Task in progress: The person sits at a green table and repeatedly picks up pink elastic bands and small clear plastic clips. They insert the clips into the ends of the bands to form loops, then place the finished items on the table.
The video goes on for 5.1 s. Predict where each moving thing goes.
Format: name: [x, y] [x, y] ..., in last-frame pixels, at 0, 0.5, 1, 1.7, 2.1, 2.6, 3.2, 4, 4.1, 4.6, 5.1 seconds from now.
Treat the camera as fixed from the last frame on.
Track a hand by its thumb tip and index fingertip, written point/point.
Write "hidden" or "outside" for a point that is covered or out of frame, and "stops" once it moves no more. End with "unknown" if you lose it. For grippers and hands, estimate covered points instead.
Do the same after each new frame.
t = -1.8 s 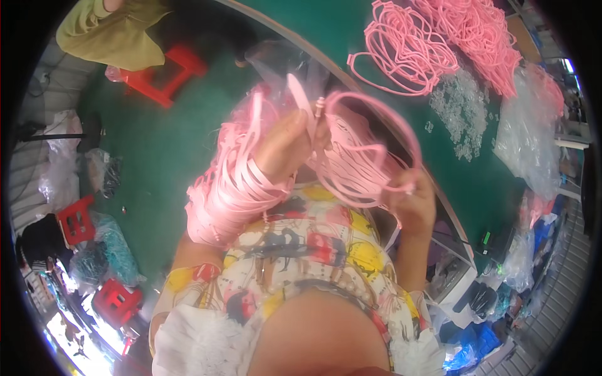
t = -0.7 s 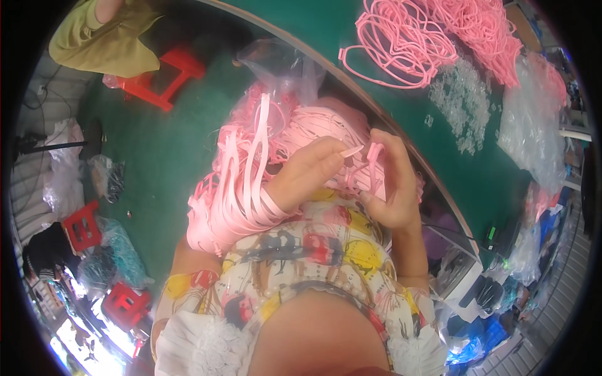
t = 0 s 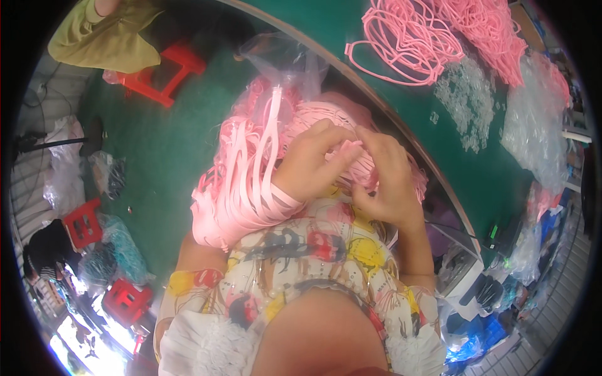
bundle of assembled pink bands: [242, 188] [233, 191] [236, 191] [245, 190] [275, 165] [321, 142] [310, 165] [303, 166] [302, 166] [301, 169] [298, 172]
pink goggle-shaped frame: [367, 162] [385, 168] [398, 198] [402, 197] [410, 203] [421, 210] [433, 220] [429, 223] [428, 223] hidden hidden
light pink elastic band: [350, 148] [354, 150] [363, 171] [366, 184] [393, 201] [401, 198] [403, 201] [397, 206] stops
small clear plastic clip: [434, 118] [434, 118] [434, 118] [434, 118] [434, 118] [429, 148] [418, 192] [413, 198] [413, 197] [410, 203] [404, 201]
left hand: [353, 152]/[355, 140] [329, 134]/[345, 142] [346, 170]/[344, 174] [354, 161]/[346, 175] [406, 142]/[408, 132] [424, 118]/[428, 110] [415, 188]/[421, 180] [406, 195]/[412, 191] [405, 194]/[411, 190] [398, 197]/[411, 194] [401, 202]/[409, 190]
right hand: [358, 182]/[361, 130] [376, 178]/[378, 147] [378, 184]/[376, 177] [388, 193]/[387, 194] [409, 211]/[410, 212] [414, 209]/[415, 211] [419, 210]/[420, 208] [413, 214]/[413, 214] [413, 213]/[414, 212] [414, 211]/[412, 211] [408, 206]/[405, 208]

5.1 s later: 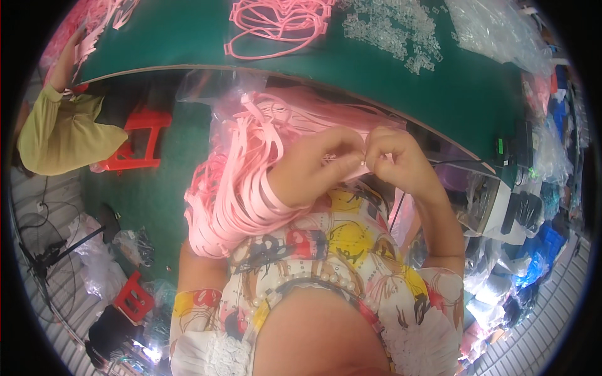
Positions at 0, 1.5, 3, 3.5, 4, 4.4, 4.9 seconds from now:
bundle of assembled pink bands: [237, 186] [232, 190] [191, 228] [194, 212] [188, 167] [180, 177] [182, 160]
light pink elastic band: [357, 172] [352, 169] [208, 116] [187, 168] hidden hidden hidden
left hand: [355, 166]/[361, 149] [337, 166]/[343, 176] [209, 131]/[221, 114] [212, 127]/[201, 104] [187, 65]/[190, 57] [186, 71]/[189, 64] [185, 65]/[187, 60]
right hand: [372, 165]/[371, 168] [346, 182]/[347, 161] [246, 107]/[232, 81] [190, 190]/[189, 182] [188, 151]/[184, 106] [194, 196]/[177, 147] [183, 192]/[176, 131]

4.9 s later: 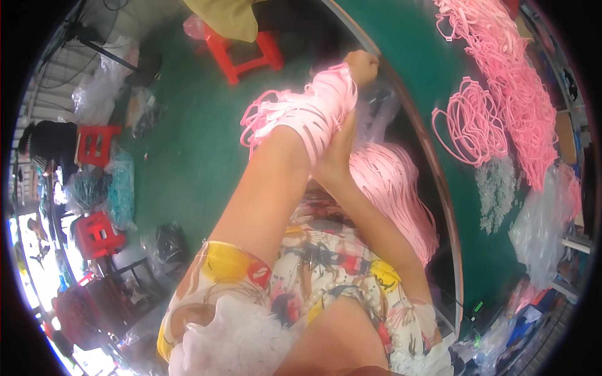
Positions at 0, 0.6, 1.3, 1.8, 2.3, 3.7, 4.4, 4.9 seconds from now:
bundle of assembled pink bands: [306, 113] [320, 103] [355, 129] [401, 164] [374, 156] [331, 126] [314, 136] [301, 144]
large clear plastic bag of pink bands: [367, 122] [367, 122] [367, 122] [367, 122] [261, 136] [266, 123] [258, 136] [288, 133]
left hand: [375, 64]/[377, 62] [339, 98]/[341, 93] [277, 137]/[291, 131] [355, 170]/[356, 168] [261, 121]/[265, 111] [264, 81]/[268, 87] [297, 131]/[296, 127] [249, 100]/[256, 104]
right hand: [294, 137]/[349, 100] [344, 85]/[348, 73] [394, 115]/[398, 94] [445, 154]/[436, 140] [422, 139]/[414, 129] [343, 119]/[355, 105] [297, 148]/[297, 139] [334, 145]/[330, 141]

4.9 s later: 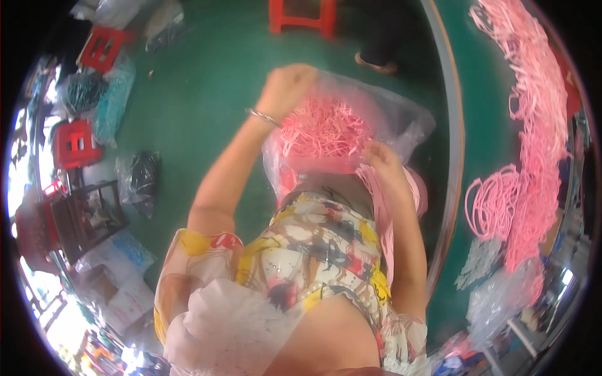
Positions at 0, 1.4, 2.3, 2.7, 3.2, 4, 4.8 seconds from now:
large clear plastic bag of pink bands: [339, 127] [357, 125] stops
pink goggle-shaped frame: hidden [480, 232] [394, 267] [393, 267] [395, 285] [409, 259] [405, 254]
light pink elastic band: hidden hidden hidden hidden hidden [420, 253] [403, 255]
left hand: [314, 71]/[315, 77] [459, 256]/[478, 269] [400, 262]/[400, 259] [400, 263]/[399, 259] [404, 284]/[402, 280] [419, 250]/[415, 254] [415, 245]/[410, 250]
right hand: [367, 153]/[364, 146] [464, 265]/[473, 265] [402, 263]/[410, 262] [403, 272]/[411, 270] [403, 294]/[408, 289] [418, 266]/[411, 261] [408, 257]/[399, 254]

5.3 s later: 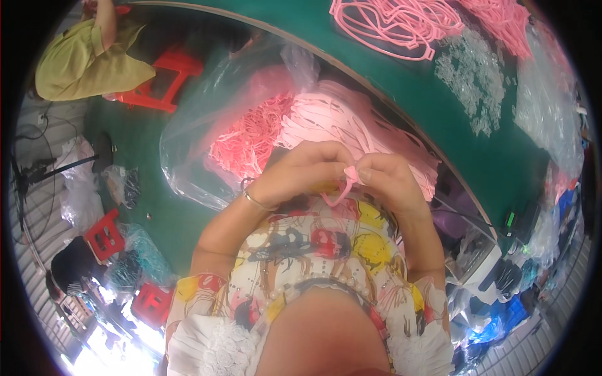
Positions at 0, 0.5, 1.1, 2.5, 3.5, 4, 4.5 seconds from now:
pink goggle-shaped frame: [340, 188] [339, 176] [293, 175] [292, 190] [325, 187] hidden hidden
light pink elastic band: [356, 174] [347, 159] [320, 152] [330, 176] [364, 190] [363, 179] [342, 185]
small clear plastic clip: hidden hidden hidden hidden [444, 62] [374, 151] [339, 177]
left hand: [344, 168]/[349, 174] [336, 158]/[337, 158] [297, 152]/[303, 155] [309, 184]/[305, 187] [344, 196]/[346, 194] [343, 185]/[345, 185] [329, 185]/[330, 186]
right hand: [360, 171]/[355, 179] [347, 164]/[351, 151] [336, 145]/[331, 152] [353, 173]/[348, 164] [440, 77]/[441, 70] [385, 152]/[381, 144] [349, 181]/[346, 173]

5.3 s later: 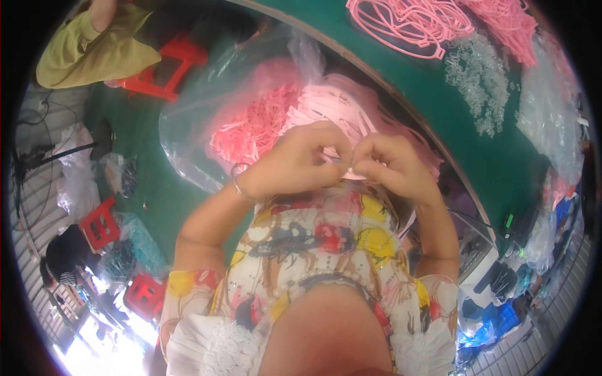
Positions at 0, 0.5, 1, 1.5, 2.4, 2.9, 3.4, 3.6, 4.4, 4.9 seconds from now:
pink goggle-shaped frame: hidden hidden hidden hidden hidden [324, 178] [359, 133] [380, 117] [521, 129] [458, 135]
light pink elastic band: [352, 175] [345, 171] [353, 170] [353, 151] [346, 161] [348, 154] [375, 144] [431, 157] [401, 158] [311, 98]
left hand: [345, 168]/[347, 163] [340, 169]/[345, 158] [342, 175]/[348, 159] [342, 152]/[347, 149] [334, 168]/[338, 160] [336, 152]/[338, 164] [344, 118]/[344, 111] [312, 117]/[324, 119] [344, 100]/[355, 94] [289, 76]/[305, 68]
right hand: [360, 168]/[359, 167] [357, 171]/[357, 168] [366, 172]/[361, 169] [359, 151]/[363, 147] [353, 157]/[355, 167] [351, 158]/[352, 150] [372, 156]/[368, 144] [428, 159]/[416, 138] [535, 218]/[531, 215] [482, 206]/[475, 191]

